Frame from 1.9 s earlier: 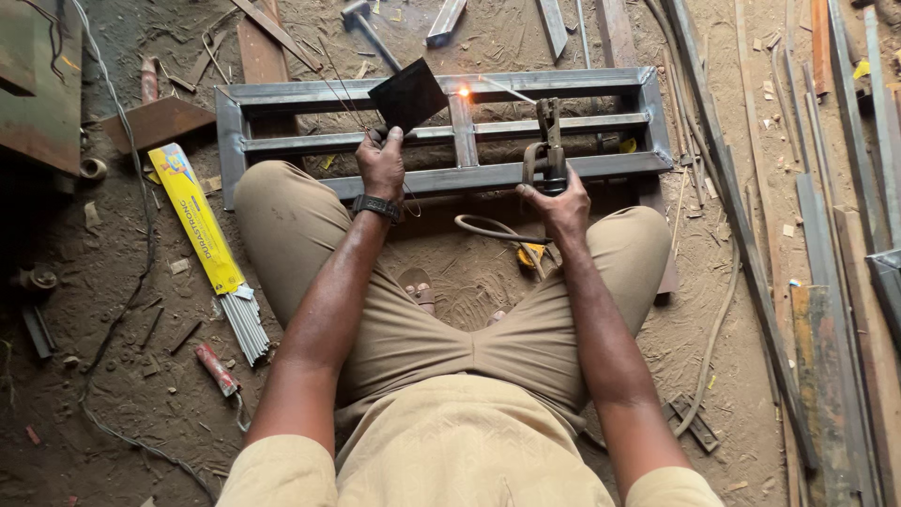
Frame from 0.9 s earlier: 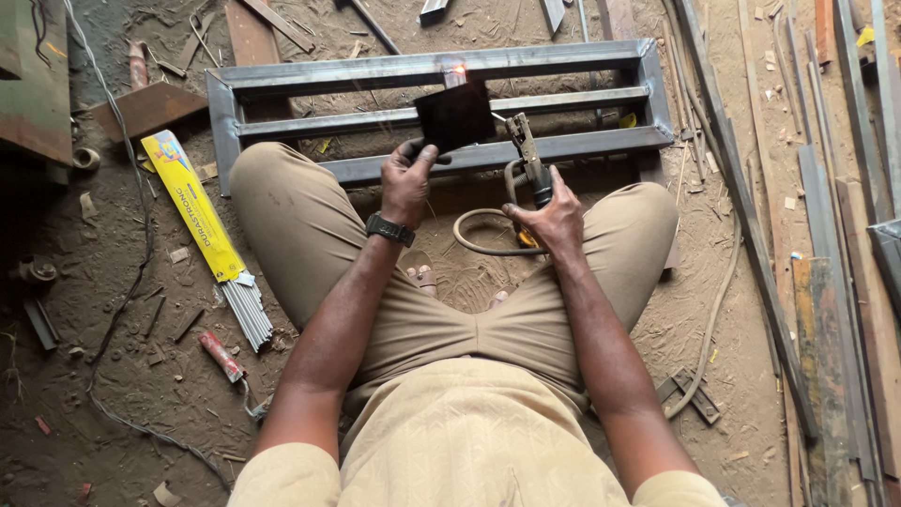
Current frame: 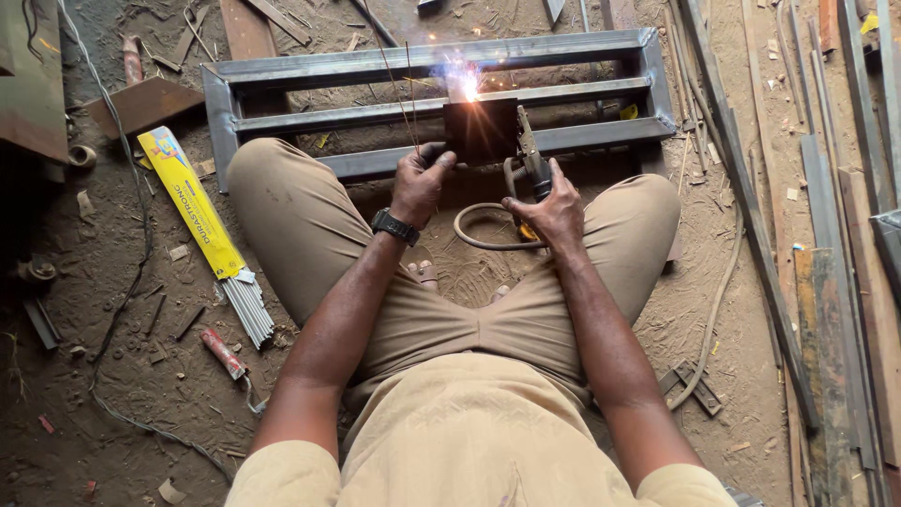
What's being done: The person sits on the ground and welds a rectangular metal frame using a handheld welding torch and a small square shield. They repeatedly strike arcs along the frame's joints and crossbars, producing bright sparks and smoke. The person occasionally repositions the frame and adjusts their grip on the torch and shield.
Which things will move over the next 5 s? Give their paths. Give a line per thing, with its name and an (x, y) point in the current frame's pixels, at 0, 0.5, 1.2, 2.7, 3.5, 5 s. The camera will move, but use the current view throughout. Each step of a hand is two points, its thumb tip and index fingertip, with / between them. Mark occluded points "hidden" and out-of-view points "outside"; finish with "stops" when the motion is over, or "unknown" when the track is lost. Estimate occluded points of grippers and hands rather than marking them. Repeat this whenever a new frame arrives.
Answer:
black square welding shield: (481, 130) (480, 131) (434, 101) (426, 103) (473, 125) (470, 129)
thin copper filler wires: (403, 99) (403, 98) (351, 110) (339, 103) (390, 92) (389, 101)
left hand: (451, 156)/(454, 147) (450, 157)/(451, 150) (414, 135)/(414, 130) (409, 137)/(410, 132) (446, 153)/(449, 148) (443, 155)/(448, 150)

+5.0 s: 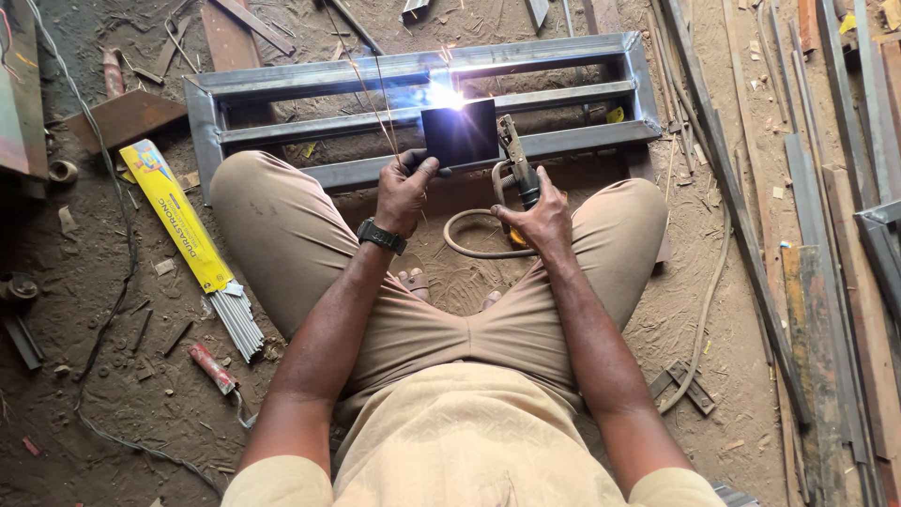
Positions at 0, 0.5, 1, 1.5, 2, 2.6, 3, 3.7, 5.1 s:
black square welding shield: (460, 134) (457, 130) (391, 107) (457, 130) (379, 102) (435, 126) (439, 130) (438, 128) (441, 137)
welding torch (electrode holder): (518, 162) (519, 159) (521, 156) (519, 159) (508, 156) (500, 157) (500, 156) (500, 158) (499, 163)
thin copper filler wires: (377, 107) (375, 110) (304, 112) (373, 107) (288, 106) (350, 104) (355, 103) stops
left hand: (434, 161)/(438, 155) (430, 158)/(434, 152) (379, 142)/(380, 144) (430, 157)/(434, 152) (370, 137)/(372, 135) (413, 153)/(416, 151) (415, 155)/(418, 152) stops
right hand: (491, 214)/(545, 168) (493, 211)/(547, 169) (496, 208)/(550, 166) (494, 210)/(547, 167) (486, 212)/(537, 162) (480, 212)/(528, 159) stops

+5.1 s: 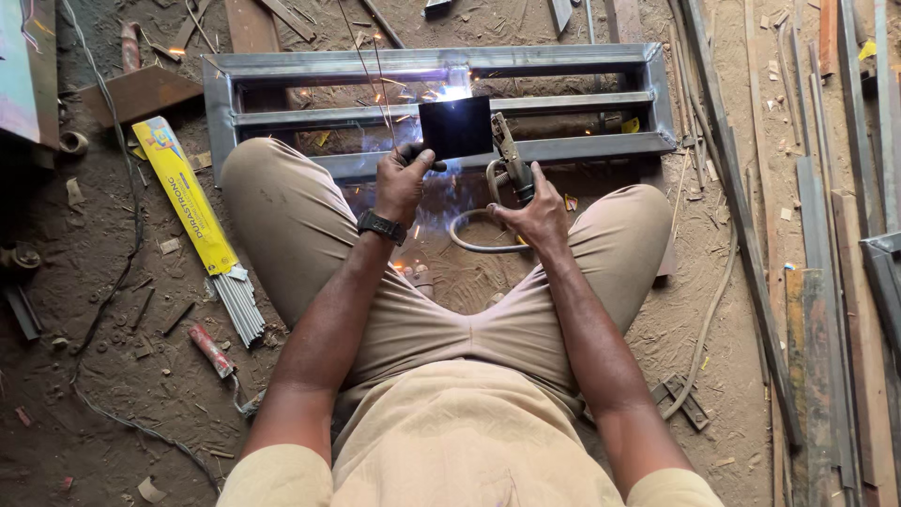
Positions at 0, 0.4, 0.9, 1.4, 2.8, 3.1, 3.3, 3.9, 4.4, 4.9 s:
black square welding shield: (456, 128) (455, 127) (455, 128) (455, 130) (401, 132) (410, 139) (450, 164) (464, 182) stops
welding torch (electrode holder): (512, 159) (512, 159) (511, 162) (511, 163) (519, 200) stops
thin copper filler wires: (376, 93) (376, 93) (377, 95) (379, 96) (293, 129) (307, 135) (374, 158) (381, 143) stops
left hand: (430, 151)/(431, 146) (430, 150)/(433, 147) (430, 151)/(433, 148) (431, 155)/(432, 151) (387, 171)/(389, 168) (396, 174)/(396, 172) (425, 190)/(425, 186) (437, 205)/(440, 203) stops
right hand: (489, 212)/(540, 163) (490, 212)/(540, 163) (489, 214)/(540, 165) (491, 216)/(541, 166) (495, 250)/(547, 203) stops

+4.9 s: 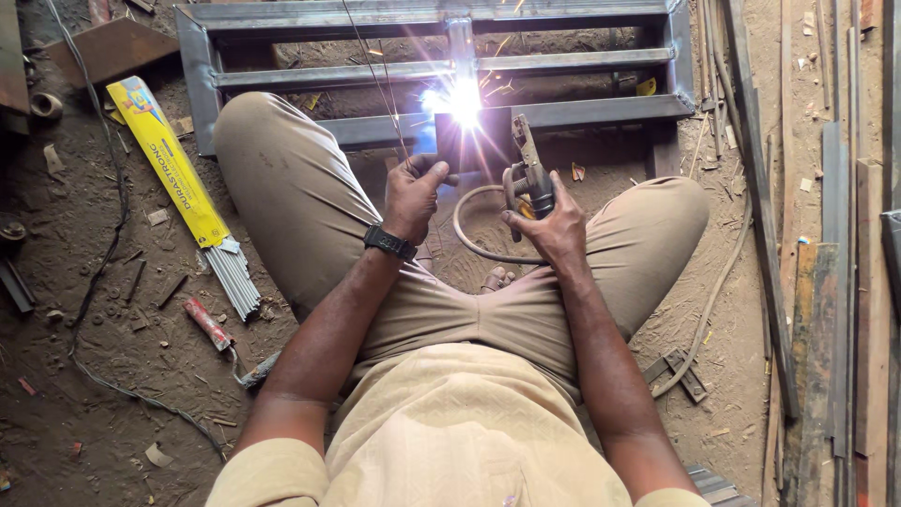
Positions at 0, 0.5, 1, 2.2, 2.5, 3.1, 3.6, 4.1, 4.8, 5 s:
black square welding shield: (473, 141) (403, 96) (448, 115) (475, 140) (433, 108) (391, 88) (479, 136) (483, 144) (473, 136) (428, 107)
thin copper filler wires: (384, 93) (278, 86) hidden (386, 94) (352, 92) (276, 89) (391, 97) (395, 88) (390, 97) (333, 103)
left hand: (445, 162)/(448, 158) (388, 138)/(391, 137) (423, 148)/(423, 146) (444, 164)/(447, 160) (414, 145)/(408, 136) (381, 134)/(384, 133) (445, 158)/(448, 157) (449, 165)/(451, 161) (443, 159)/(445, 157) (409, 145)/(408, 143)

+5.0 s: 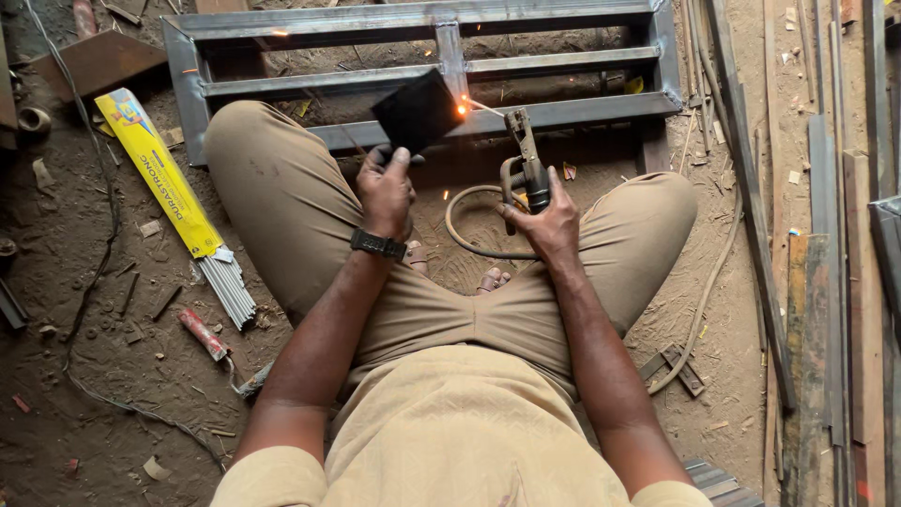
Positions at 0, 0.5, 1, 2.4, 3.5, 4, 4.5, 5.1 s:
black square welding shield: (418, 111) (406, 106) (470, 139) (413, 106) (475, 140) (474, 140) (472, 139) (433, 112)
thin copper filler wires: (324, 110) (289, 96) (380, 94) (295, 92) (383, 92) (383, 92) (382, 91) (339, 113)
left hand: (401, 149)/(400, 148) (394, 146)/(396, 146) (441, 165)/(442, 160) (399, 146)/(398, 143) (444, 166)/(447, 162) (443, 165)/(444, 161) (443, 162)/(445, 158) (412, 148)/(410, 142)

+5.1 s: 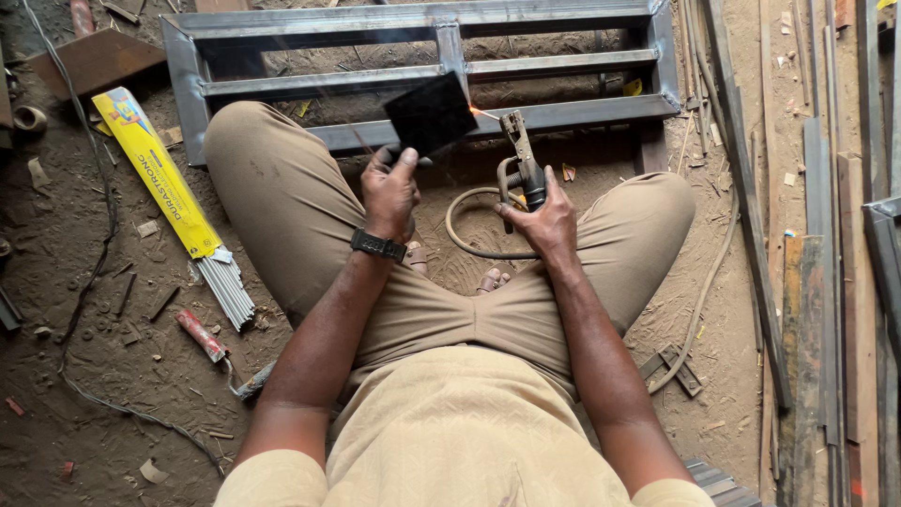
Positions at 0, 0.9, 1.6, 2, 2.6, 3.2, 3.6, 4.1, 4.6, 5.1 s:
black square welding shield: (431, 115) (447, 112) (214, 2) (119, 80) (156, 97) (188, 72) (234, 60) stops
welding torch (electrode holder): (524, 161) (554, 140) outside (297, 27) (288, 30) (290, 34) (308, 41) (309, 40) stops
thin copper filler wires: (338, 115) (323, 62) (162, 115) outside (67, 177) (60, 136) (131, 101) (130, 100) (131, 97) (136, 92)
left hand: (410, 150)/(408, 145) (423, 148)/(426, 145) (223, 92)/(231, 83) (149, 130)/(158, 131) (188, 139)/(196, 138) (206, 122)/(214, 126) (237, 107)/(240, 101) stops
right hand: (494, 211)/(554, 168) (529, 174)/(543, 161) outside (323, 96)/(323, 17) (323, 93)/(315, 5) (323, 94)/(310, 7) (321, 97)/(313, 19) stops

